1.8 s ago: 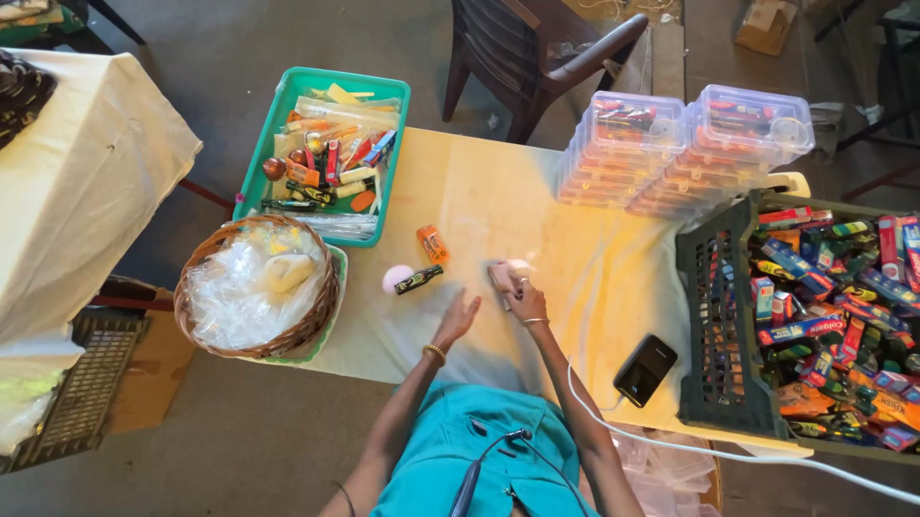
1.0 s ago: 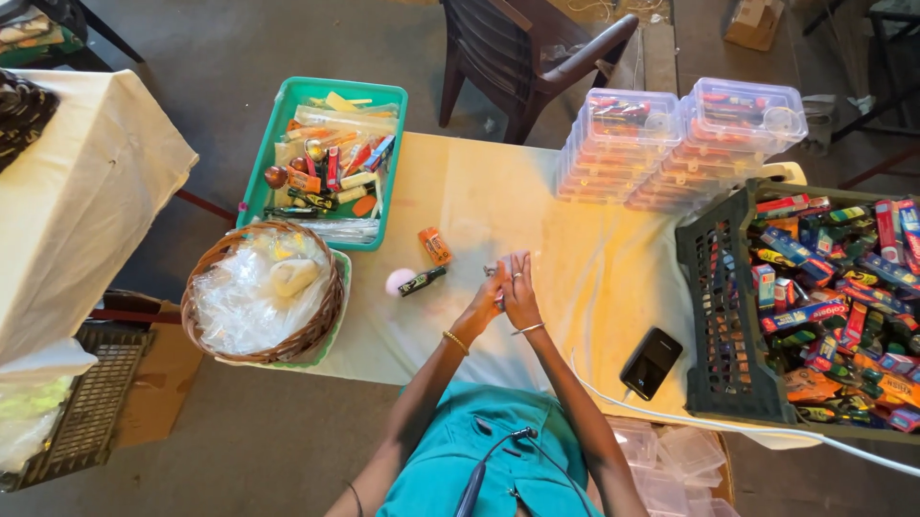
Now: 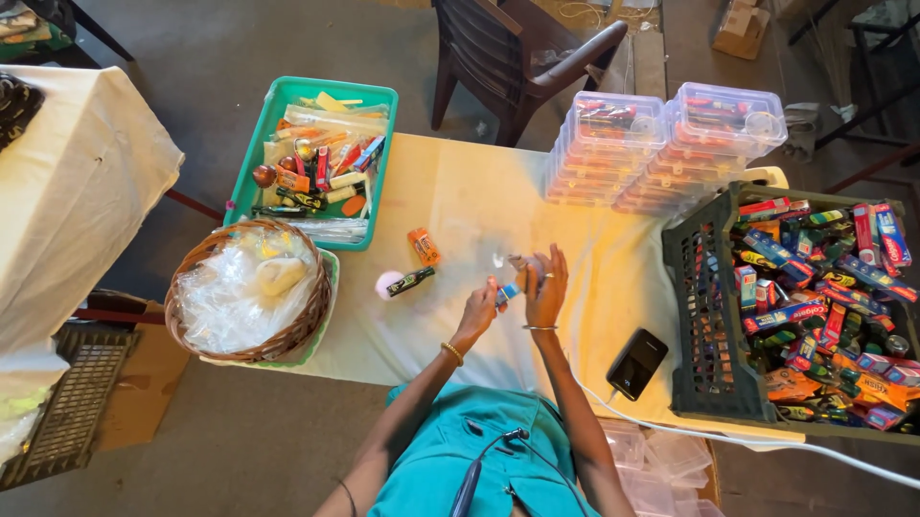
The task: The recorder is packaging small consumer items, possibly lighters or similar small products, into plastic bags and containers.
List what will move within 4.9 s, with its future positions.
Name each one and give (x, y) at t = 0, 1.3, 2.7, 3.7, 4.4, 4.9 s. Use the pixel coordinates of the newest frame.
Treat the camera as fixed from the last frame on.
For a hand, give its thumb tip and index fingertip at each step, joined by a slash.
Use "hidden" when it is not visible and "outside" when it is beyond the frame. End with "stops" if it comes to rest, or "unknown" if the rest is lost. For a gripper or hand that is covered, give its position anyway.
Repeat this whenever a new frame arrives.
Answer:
small pinkish-brown cloth: (529, 267) (496, 317) (495, 306) (510, 297) (479, 281) (504, 303)
miniature red and blue toothpaste box: (506, 294) (492, 304) hidden (495, 295) (500, 264) (496, 295)
left hand: (493, 276)/(508, 293) (481, 277)/(486, 273) (484, 287)/(489, 307) (499, 290)/(494, 284) (478, 284)/(484, 299) (502, 300)/(492, 311)
right hand: (533, 266)/(542, 251) (504, 289)/(508, 317) (497, 300)/(495, 289) (527, 277)/(500, 289) (480, 298)/(480, 273) (512, 289)/(508, 293)

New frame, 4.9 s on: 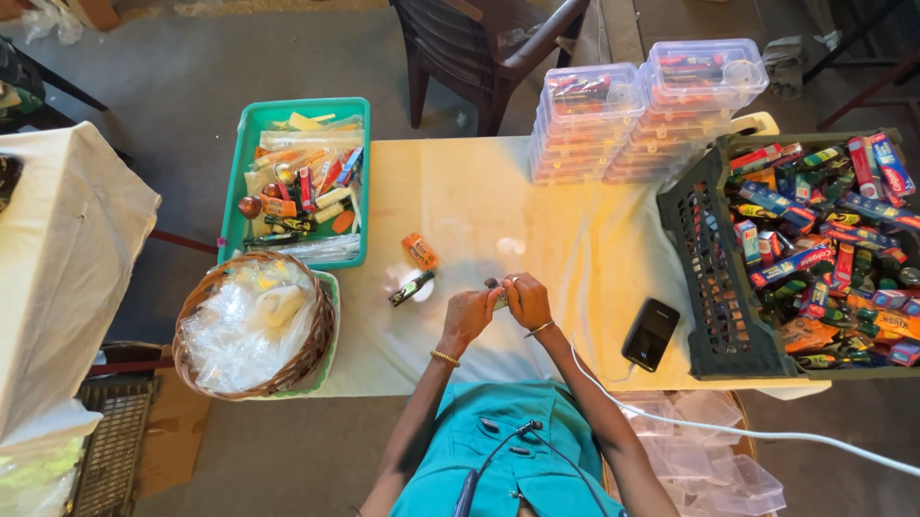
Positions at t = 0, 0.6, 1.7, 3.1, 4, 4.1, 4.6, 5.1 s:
small pinkish-brown cloth: (502, 294) (507, 248) (500, 242) (474, 270) (507, 257) (512, 259) (472, 276) (499, 256)
miniature red and blue toothpaste box: (493, 287) (479, 256) (493, 285) hidden (510, 293) (515, 293) (459, 264) (504, 297)
left hand: (499, 291)/(492, 303) (474, 247)/(472, 246) (491, 262)/(500, 250) (449, 260)/(466, 253) (512, 276)/(508, 260) (518, 279)/(513, 260) (465, 258)/(455, 250) (498, 274)/(504, 260)
right hand: (507, 279)/(504, 283) (514, 251)/(510, 250) (500, 249)/(507, 222) (479, 277)/(474, 265) (518, 260)/(505, 250) (522, 266)/(510, 255) (480, 289)/(476, 272) (508, 265)/(508, 249)

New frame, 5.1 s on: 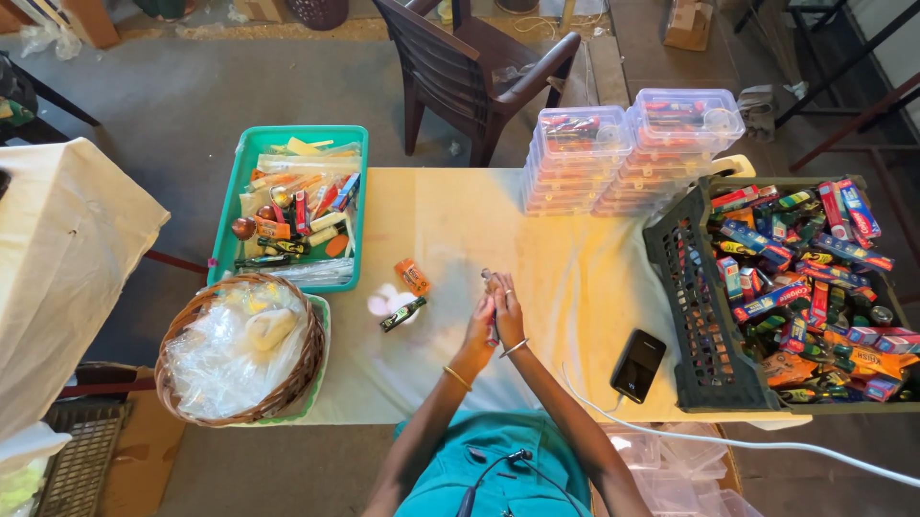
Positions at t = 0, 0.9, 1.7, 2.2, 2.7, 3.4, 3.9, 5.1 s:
small pinkish-brown cloth: (490, 279) (481, 317) (493, 309) (520, 299) (512, 302) (472, 299) (492, 316) (514, 300)
miniature red and blue toothpaste box: (493, 319) (483, 291) (473, 300) (489, 298) (491, 300) (491, 281) hidden (488, 312)
left hand: (489, 296)/(495, 283) (478, 291)/(474, 277) (467, 297)/(466, 292) (483, 302)/(476, 288) (485, 310)/(484, 282) (469, 295)/(477, 284) (484, 314)/(477, 327) (464, 300)/(486, 306)
right hand: (499, 287)/(499, 271) (485, 302)/(478, 309) (481, 310)/(489, 288) (523, 287)/(515, 287) (522, 283)/(507, 300) (459, 327)/(455, 301) (489, 303)/(492, 314) (521, 287)/(505, 297)

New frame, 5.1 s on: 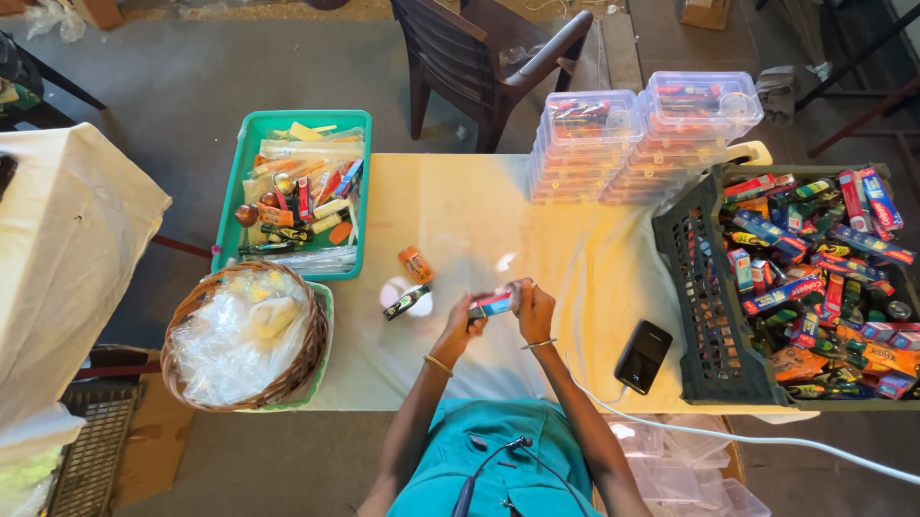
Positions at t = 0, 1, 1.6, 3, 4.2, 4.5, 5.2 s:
small pinkish-brown cloth: (519, 292) (525, 261) (487, 313) (565, 294) stops
miniature red and blue toothpaste box: (493, 304) (519, 290) (477, 291) (429, 271) (456, 290) stops
left hand: (469, 291)/(491, 297) (516, 328)/(512, 296) (487, 299)/(485, 277) (437, 309)/(440, 286) (464, 321)/(460, 296) stops
right hand: (526, 280)/(511, 289) (536, 261)/(524, 255) (492, 302)/(487, 316) (677, 510)/(638, 457) (773, 321)/(781, 294) (801, 302)/(806, 294) (752, 325)/(750, 297)

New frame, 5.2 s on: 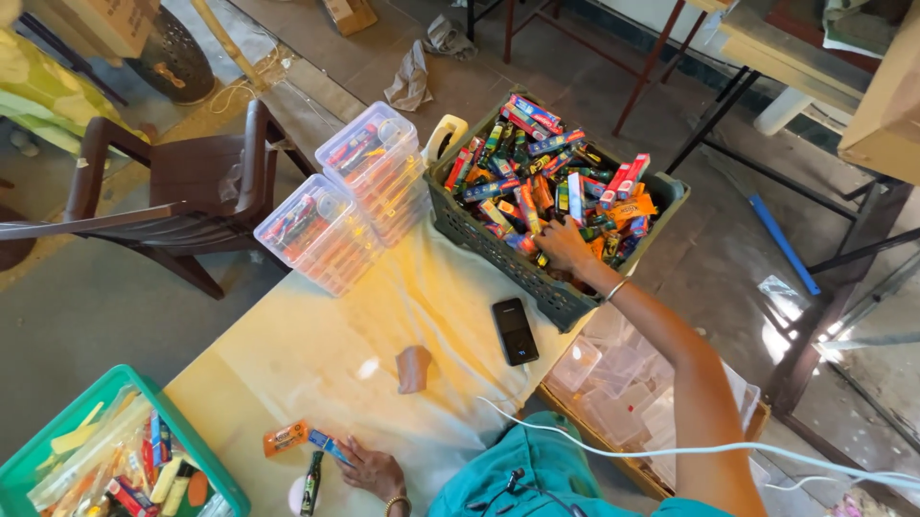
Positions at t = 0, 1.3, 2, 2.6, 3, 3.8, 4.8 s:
left hand: (367, 448)/(347, 434) (370, 446)/(350, 435) (373, 447)/(350, 435) (376, 449)/(350, 436) (376, 446)/(352, 435) (375, 436)/(355, 423) (376, 417)/(363, 406)
right hand: (550, 253)/(532, 238) (534, 259)/(546, 258) (543, 257)/(532, 235) (536, 250)/(531, 244) (537, 249)/(530, 245) (539, 224)/(529, 217) (495, 259)/(505, 231)

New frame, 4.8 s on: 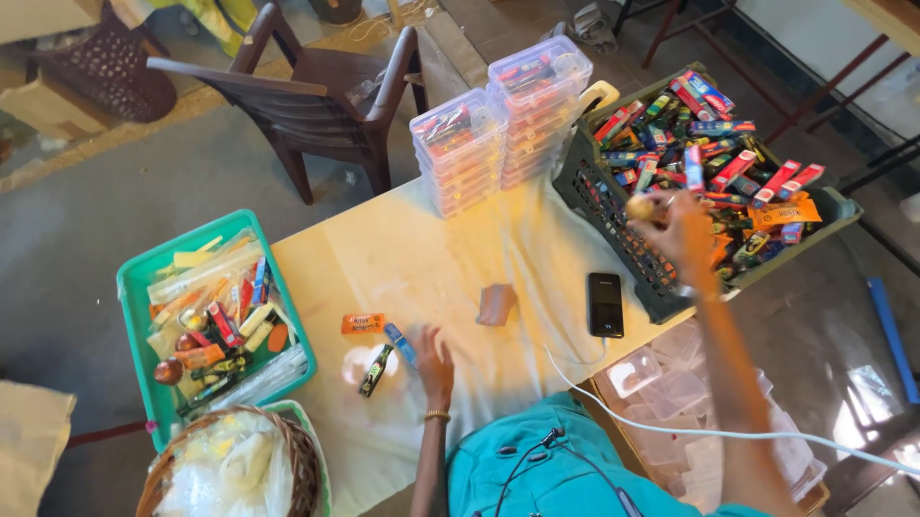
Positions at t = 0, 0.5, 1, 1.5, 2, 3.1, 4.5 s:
small pinkish-brown cloth: (496, 304) (488, 302) (506, 294) (438, 309) (491, 304) hidden (429, 278)
small round golden pot: (640, 210) (446, 324) (442, 314) (462, 316) (483, 319) hidden hidden
left hand: (446, 341)/(437, 326) (446, 317)/(444, 308) (426, 315)/(440, 312) (443, 309)/(443, 298) (456, 311)/(474, 298) (429, 334)/(433, 328) (439, 310)/(417, 284)
right hand: (629, 225)/(651, 200) (484, 315)/(480, 294) (501, 293)/(499, 283) (437, 315)/(430, 287) (499, 298)/(484, 297) (623, 425)/(616, 429) (418, 278)/(429, 262)

